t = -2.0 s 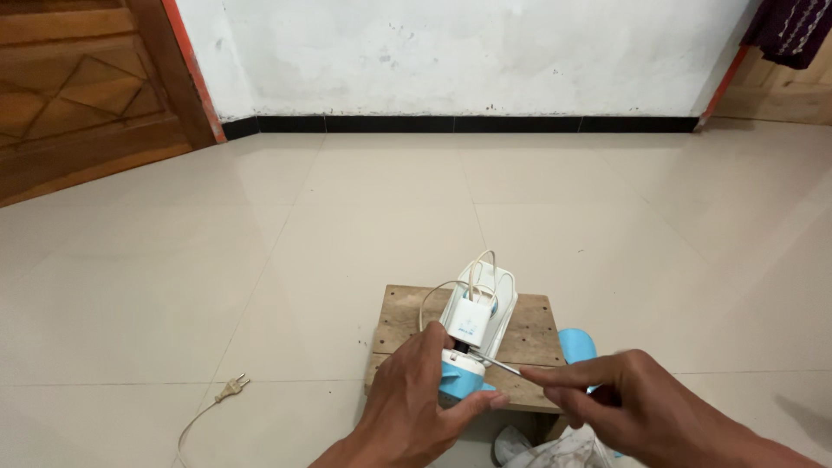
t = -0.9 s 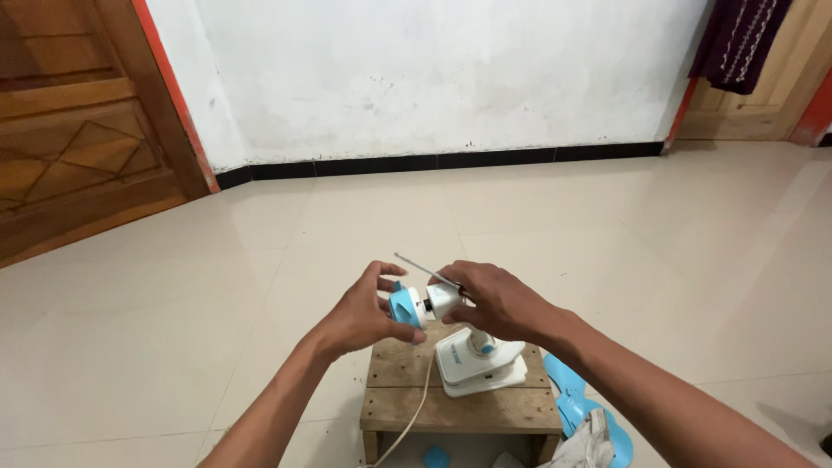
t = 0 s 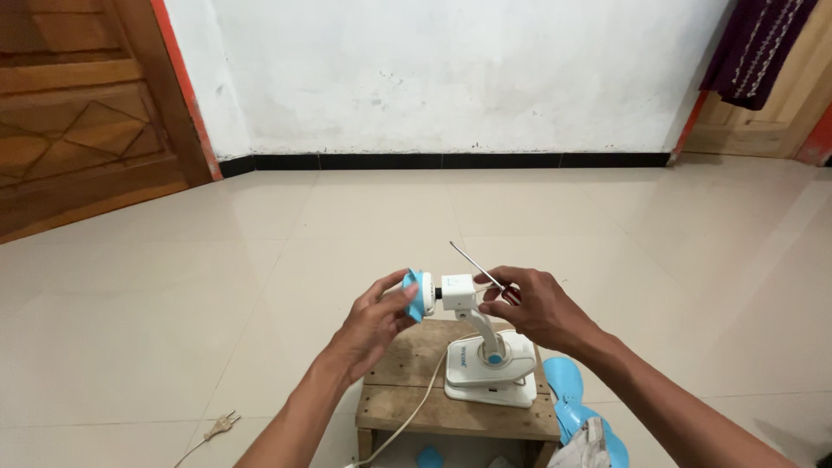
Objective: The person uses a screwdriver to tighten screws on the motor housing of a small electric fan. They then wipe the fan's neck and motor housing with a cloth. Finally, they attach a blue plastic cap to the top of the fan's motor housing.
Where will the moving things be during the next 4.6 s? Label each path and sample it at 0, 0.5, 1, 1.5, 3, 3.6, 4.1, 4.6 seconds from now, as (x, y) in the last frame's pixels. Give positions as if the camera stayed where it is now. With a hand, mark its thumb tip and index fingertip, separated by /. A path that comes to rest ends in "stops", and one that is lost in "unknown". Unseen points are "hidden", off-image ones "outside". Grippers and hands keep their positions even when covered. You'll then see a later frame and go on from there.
white and blue clip fan: (478, 330) (476, 329) (450, 315) (397, 303) (420, 335) (420, 339) (414, 332) (405, 305)
red-handled screwdriver: (494, 279) (516, 280) (533, 288) (468, 346) (473, 369) stops
left hand: (416, 292)/(410, 277) (486, 321)/(461, 309) (442, 282)/(461, 279) (364, 250)/(402, 243) (389, 277)/(430, 293) (390, 282)/(437, 300) (381, 266)/(422, 293) (369, 234)/(411, 262)
right hand: (483, 306)/(477, 282) (500, 297)/(510, 312) (538, 299)/(528, 311) (473, 362)/(476, 344) (460, 329)/(440, 286) (454, 320)/(457, 327) (430, 373)/(443, 360) (425, 338)/(431, 331)

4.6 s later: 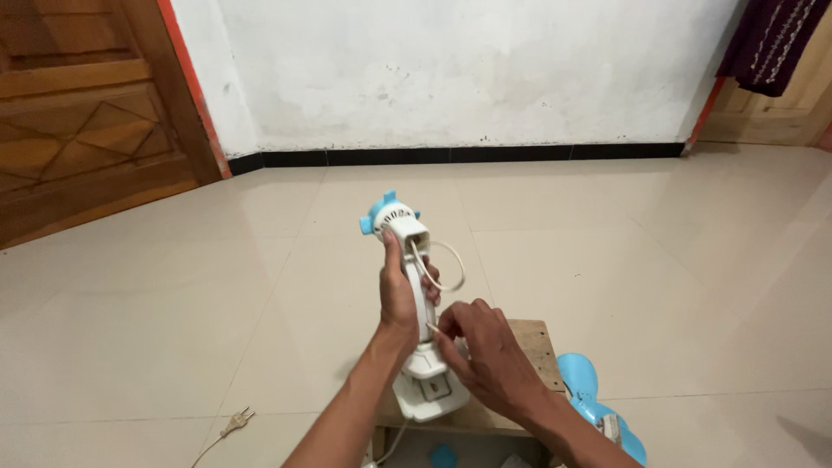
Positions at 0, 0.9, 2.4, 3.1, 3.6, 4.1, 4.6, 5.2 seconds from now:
white and blue clip fan: (417, 306) (393, 293) (374, 289) (422, 328) (426, 336) (432, 338) stops
left hand: (382, 236)/(423, 262) (331, 220)/(387, 244) (306, 224)/(363, 239) (387, 251)/(431, 285) (393, 262)/(436, 298) (403, 262)/(448, 294) (417, 269)/(460, 303) (408, 269)/(456, 299)
right hand: (438, 338)/(444, 331) (473, 342)/(462, 336) (511, 380)/(514, 382) (434, 290)/(444, 281) (450, 277)/(445, 270) (451, 293)/(444, 280) (456, 287)/(458, 292) (458, 290)/(467, 293)

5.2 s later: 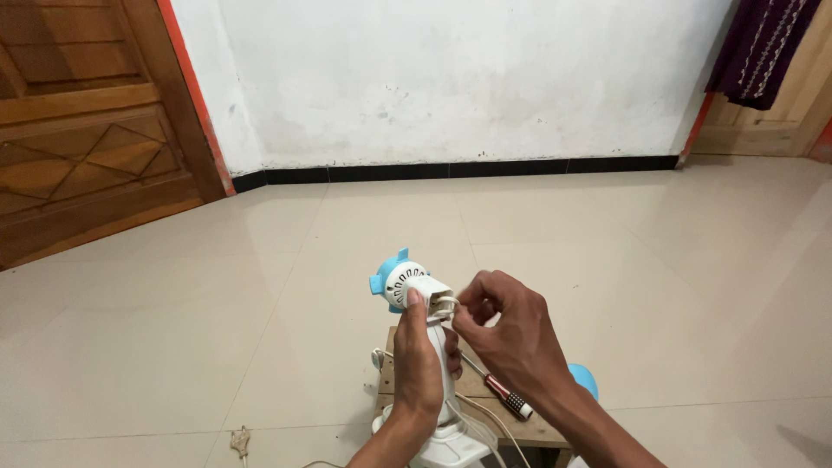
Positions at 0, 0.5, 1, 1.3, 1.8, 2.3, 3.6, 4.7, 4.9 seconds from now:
white and blue clip fan: (438, 358) (440, 360) (445, 367) (457, 362) (452, 361) (453, 362) (428, 347) (434, 338) (435, 338)
left hand: (407, 291)/(456, 320) (407, 293)/(452, 325) (413, 308)/(459, 333) (421, 311)/(457, 314) (416, 300)/(460, 326) (422, 304)/(469, 328) (387, 285)/(433, 305) (377, 263)/(432, 291) (389, 270)/(441, 291)
right hand: (458, 311)/(467, 315) (442, 320)/(447, 317) (457, 320)/(477, 322) (464, 315)/(481, 321) (473, 321)/(463, 319) (471, 320)/(467, 325) (467, 409)/(464, 399) (525, 423)/(527, 395) (532, 403)/(530, 394)

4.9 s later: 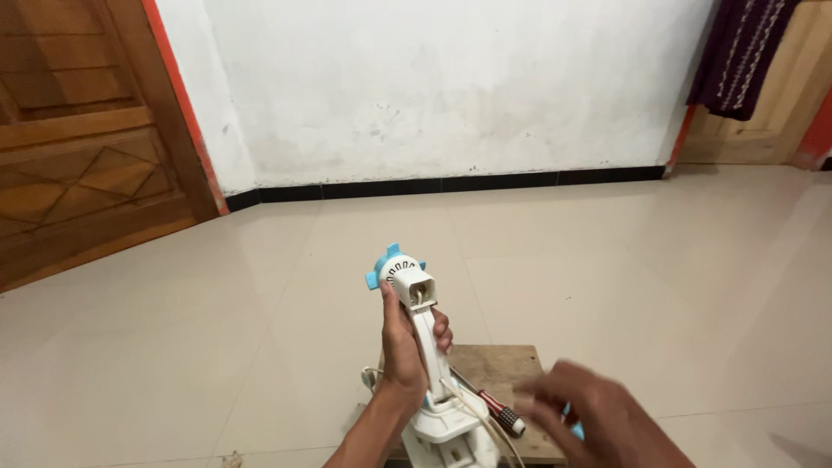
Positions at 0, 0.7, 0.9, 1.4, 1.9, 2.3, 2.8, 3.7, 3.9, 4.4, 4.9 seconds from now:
white and blue clip fan: (428, 351) (448, 367) (448, 370) (457, 361) (457, 362) (464, 365) (488, 385) (469, 418) stops
stained grey cloth: (597, 462) (597, 462) (597, 462) (597, 462) (597, 462) (597, 462) (597, 462) (597, 462) (597, 462) outside outside
left hand: (380, 285)/(431, 305) (392, 310)/(442, 327) (410, 301)/(439, 320) (432, 305)/(440, 313) (423, 305)/(439, 320) (421, 305)/(441, 327) (390, 324)/(422, 339) outside outside outside (441, 454)/outside
right hand: (522, 413)/(521, 404) (493, 346)/(488, 337) (471, 369)/(475, 350) (452, 434)/(472, 382) (452, 435)/(472, 383) (478, 415)/(493, 379) (620, 418)/(618, 419) (560, 432)/(558, 420) (605, 439)/(604, 433) outside (656, 392)/(639, 406)

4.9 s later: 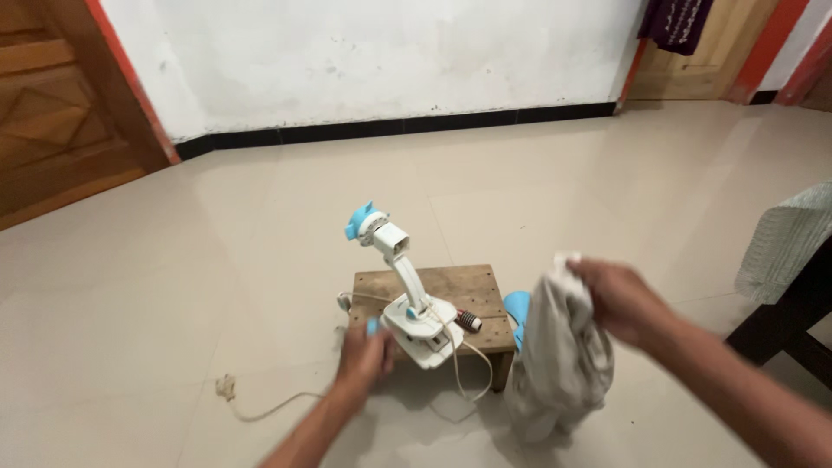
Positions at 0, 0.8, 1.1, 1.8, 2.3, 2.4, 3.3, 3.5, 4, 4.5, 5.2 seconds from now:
stained grey cloth: (562, 354) (420, 301) (433, 338) (423, 338) (511, 341) (521, 333) (542, 322) (538, 300) (546, 316) (489, 305) (502, 322)
blue square plastic cap: (372, 326) (320, 238) (366, 244) (399, 300) (482, 287) (480, 285) (499, 289) (485, 277) (433, 271) (419, 265) (446, 284)
left hand: (390, 327)/(390, 340) (305, 214)/(336, 227) (369, 216)/(369, 212) (365, 241)/(404, 218) (448, 273)/(456, 259) (449, 277)/(446, 252) (423, 265)/(424, 253) (439, 266)/(409, 244) (376, 262)/(400, 235) (371, 257)/(392, 242) (411, 285)/(391, 234)
right hand: (574, 258)/(560, 272) (511, 199)/(492, 195) (473, 224)/(464, 204) (427, 273)/(418, 281) (470, 264)/(454, 260) (463, 267)/(448, 257) (467, 273)/(448, 258) (453, 281)/(435, 262) (474, 267)/(460, 253) (445, 263)/(425, 256) (443, 286)/(433, 296)

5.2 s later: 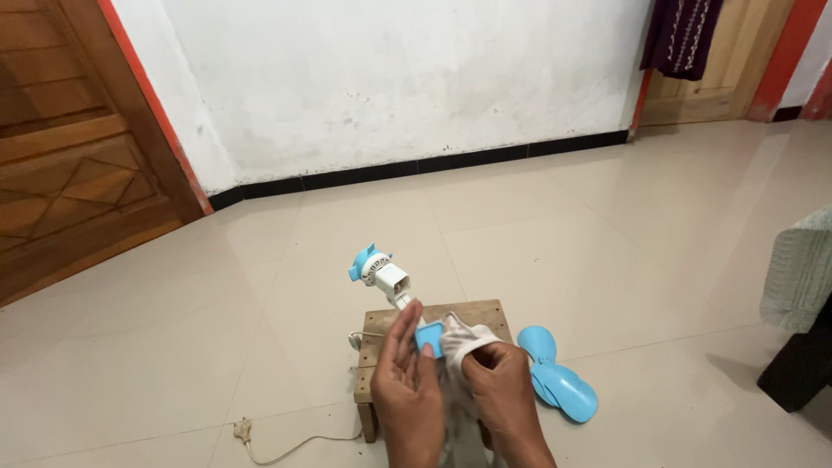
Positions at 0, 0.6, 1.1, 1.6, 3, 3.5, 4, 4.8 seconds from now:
stained grey cloth: (462, 361) (475, 372) (469, 366) (444, 347) (453, 372) (451, 365) stops
blue square plastic cap: (430, 339) (452, 335) (438, 327) (396, 330) (403, 339) (420, 339) (412, 331) (403, 336)
left hand: (428, 349)/(411, 304) (466, 351)/(446, 312) (443, 335)/(432, 306) (390, 331)/(403, 308) (381, 341)/(397, 325) (406, 340)/(414, 324) (401, 337)/(411, 326) (396, 332)/(404, 314)
right hand: (459, 350)/(451, 360) (482, 346)/(470, 355) (480, 338)/(469, 335) (427, 352)/(421, 351) (475, 339)/(453, 341) (447, 351)/(436, 347) (425, 359)/(425, 353) (433, 358)/(425, 341)

